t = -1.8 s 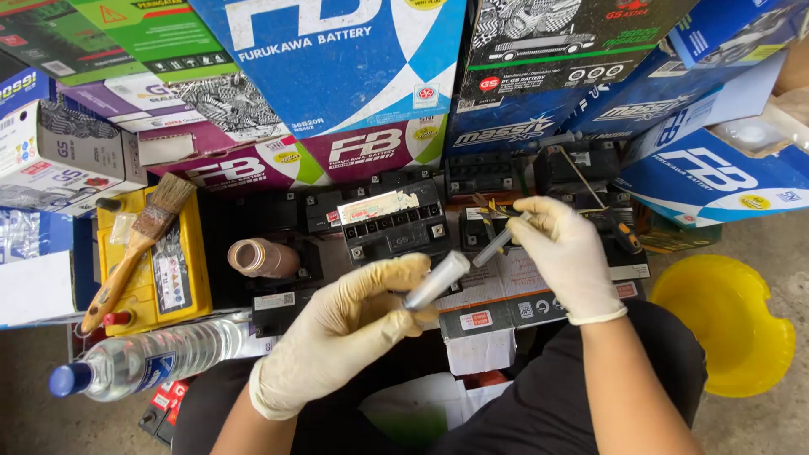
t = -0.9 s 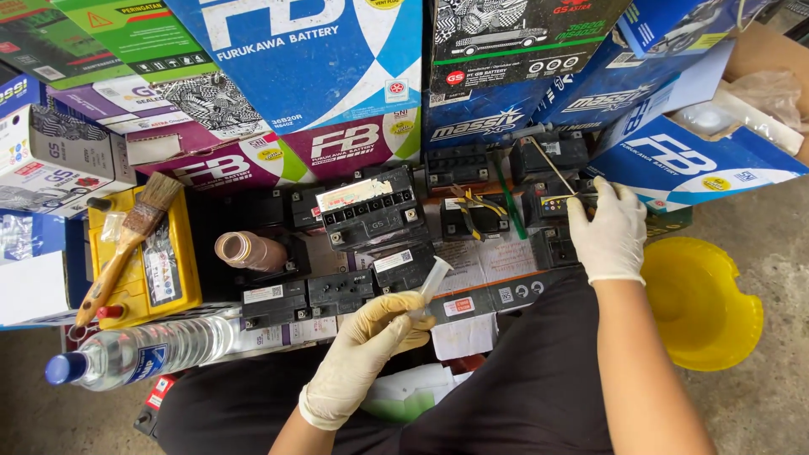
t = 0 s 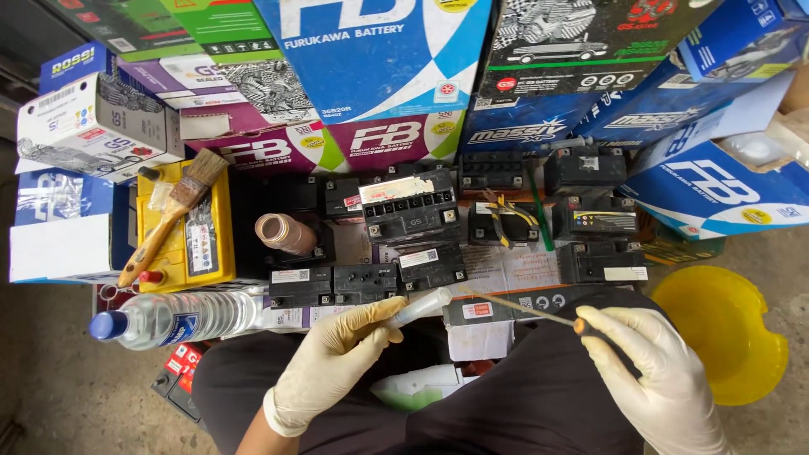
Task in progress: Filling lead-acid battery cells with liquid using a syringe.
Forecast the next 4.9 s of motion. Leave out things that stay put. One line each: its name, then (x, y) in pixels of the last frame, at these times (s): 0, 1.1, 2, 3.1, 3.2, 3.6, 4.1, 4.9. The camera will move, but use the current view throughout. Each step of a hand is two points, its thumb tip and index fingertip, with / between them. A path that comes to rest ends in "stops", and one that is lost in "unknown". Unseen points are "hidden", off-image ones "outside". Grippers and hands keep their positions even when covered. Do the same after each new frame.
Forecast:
clear syringe barrel with needle: (417, 310) (412, 331) (343, 323) (356, 319) (358, 320) (352, 311) (346, 283) (365, 298)
screwdriver with orange and black handle: (562, 321) (463, 354) (415, 361) (402, 359) (404, 360) (415, 357) (412, 355) (418, 344)
left hand: (384, 332)/(403, 301) (364, 321)/(380, 294) (340, 332)/(347, 292) (339, 323)/(363, 268) (340, 327)/(366, 271) (327, 307)/(362, 261) (321, 276)/(351, 245) (336, 290)/(377, 249)
right hand: (588, 339)/(585, 309) (489, 370)/(486, 346) (451, 390)/(444, 366) (446, 381)/(433, 346) (450, 385)/(434, 346) (461, 387)/(446, 353) (439, 396)/(441, 359) (447, 371)/(439, 340)

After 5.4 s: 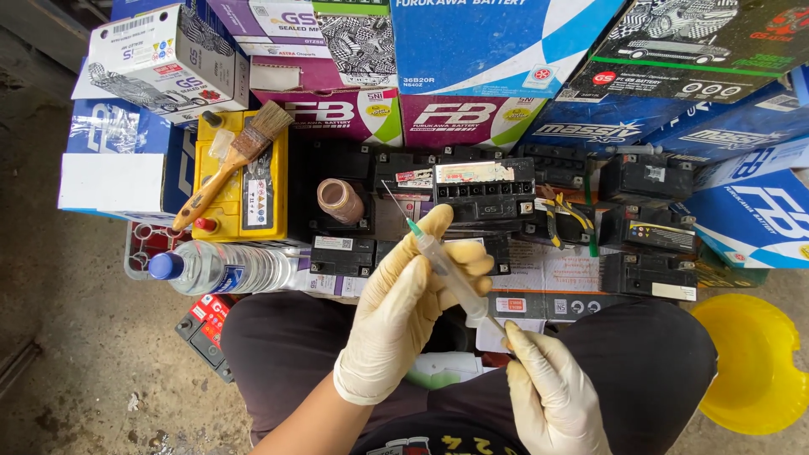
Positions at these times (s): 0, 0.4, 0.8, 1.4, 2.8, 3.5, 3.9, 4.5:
clear syringe barrel with needle: (447, 274) (465, 284) (459, 280) (457, 276) (477, 287) (467, 283) (465, 273) (472, 279)
left hand: (424, 263)/(447, 214) (441, 269)/(466, 242) (439, 270)/(453, 240) (432, 263)/(437, 236) (468, 274)/(475, 250) (443, 261)/(463, 242) (436, 252)/(455, 234) (448, 259)/(462, 239)
right hand: (516, 364)/(512, 328) (503, 355)/(514, 330) (517, 343)/(520, 324) (508, 344)/(517, 328) (479, 341)/(472, 327) (510, 340)/(510, 314) (520, 337)/(522, 313) (515, 338)/(518, 312)

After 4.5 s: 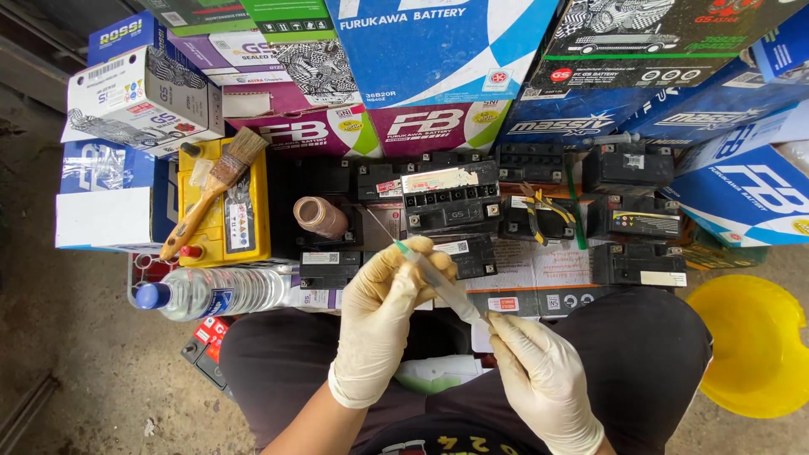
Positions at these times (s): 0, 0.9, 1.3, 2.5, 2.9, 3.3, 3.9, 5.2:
clear syringe barrel with needle: (440, 284) (443, 287) (441, 285) (443, 293) (451, 298) (455, 301) (454, 302) (430, 271)
screwdriver with orange and black handle: (484, 322) (478, 330) (483, 327) (482, 335) (492, 340) (494, 343) (489, 344) (472, 327)
left hand: (413, 266)/(429, 245) (422, 267)/(441, 247) (417, 267)/(434, 247) (418, 271)/(442, 249) (428, 279)/(449, 256) (435, 284)/(448, 258) (434, 287)/(440, 265) (398, 251)/(409, 227)
right hand: (496, 338)/(493, 312) (487, 347)/(488, 321) (494, 338)/(494, 317) (496, 350)/(492, 326) (511, 345)/(500, 331) (512, 350)/(503, 340) (503, 352)/(499, 339) (478, 355)/(483, 328)

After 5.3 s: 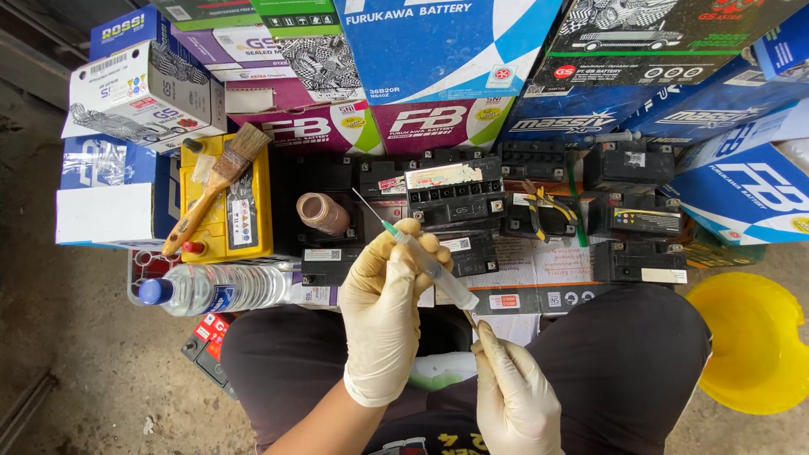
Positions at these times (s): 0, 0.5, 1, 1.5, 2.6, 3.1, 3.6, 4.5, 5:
clear syringe barrel with needle: (435, 269) (454, 293) (453, 291) (447, 286) (469, 268) (458, 266) (459, 263) (462, 255) (444, 236)
screwdriver with orange and black handle: (474, 325) (478, 346) (485, 332) (484, 327) (492, 313) (484, 316) (489, 310) (492, 301) (489, 302)
left hand: (403, 250)/(415, 225) (432, 267)/(453, 248) (429, 267)/(445, 247) (420, 261)/(437, 241) (448, 245)/(458, 224) (436, 235)/(449, 217) (436, 231)/(446, 220) (442, 227)/(453, 210) (424, 199)/(435, 183)
right hand: (481, 354)/(484, 327) (485, 348)/(483, 329) (497, 333)/(491, 316) (499, 336)/(494, 321) (493, 320)/(489, 306) (488, 324)/(491, 307) (499, 316)/(498, 305) (507, 309)/(501, 300) (506, 312)/(497, 300)

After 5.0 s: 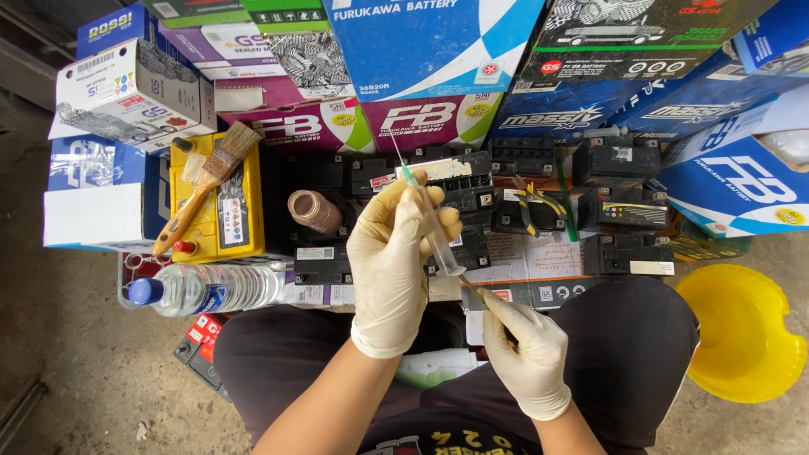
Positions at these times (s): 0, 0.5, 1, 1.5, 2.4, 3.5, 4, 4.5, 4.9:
clear syringe barrel with needle: (434, 230) (426, 231) (430, 235) (443, 253) (414, 244) (499, 294) (530, 303) (555, 300) (611, 300)
screwdriver with orange and black handle: (480, 296) (478, 300) (479, 302) (478, 298) (489, 301) (654, 185) (623, 185) (635, 190) (642, 210)
small black rubber plunger seal: hidden hidden hidden hidden (478, 290) (546, 287) (560, 289) (568, 262) (626, 269)
left hand: (413, 193)/(424, 177) (403, 195)/(417, 183) (407, 199)/(416, 190) (423, 222)/(428, 207) (387, 221)/(395, 204) (538, 295)/(527, 253) (554, 288)/(556, 254) (559, 256)/(573, 228) (617, 265)/(625, 232)
right hand: (497, 306)/(488, 294) (489, 314)/(484, 298) (487, 317)/(476, 291) (465, 301)/(472, 290) (481, 302)/(476, 286) (653, 183)/(656, 164) (621, 180)/(625, 168) (641, 181)/(653, 167) (645, 368)/(666, 333)

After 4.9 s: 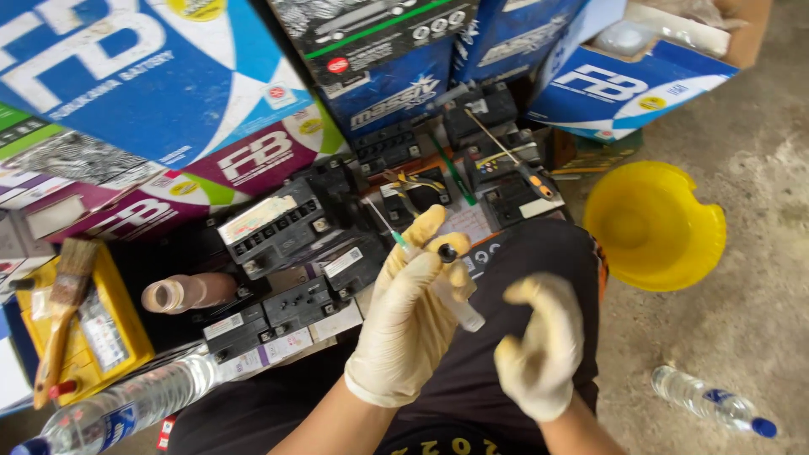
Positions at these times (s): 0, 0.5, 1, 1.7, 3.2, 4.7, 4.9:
clear syringe barrel with needle: (444, 291) (587, 299) (637, 299) (646, 224) (618, 227) (729, 202) (742, 199)
small black rubber plunger seal: (447, 253) (630, 286) (666, 228) (648, 225) (653, 225) stops
left hand: (432, 256)/(440, 214) (627, 289)/(621, 248) (668, 229)/(653, 191) (650, 227)/(645, 195) (656, 230)/(655, 198) (659, 233)/(659, 198) (650, 233)/(660, 198)
right hand: (509, 338)/(525, 290) (582, 316)/(613, 300) (629, 294)/(636, 280) (651, 220)/(657, 219) (623, 231)/(621, 232) (736, 201)/(758, 181) (749, 198)/(798, 177)

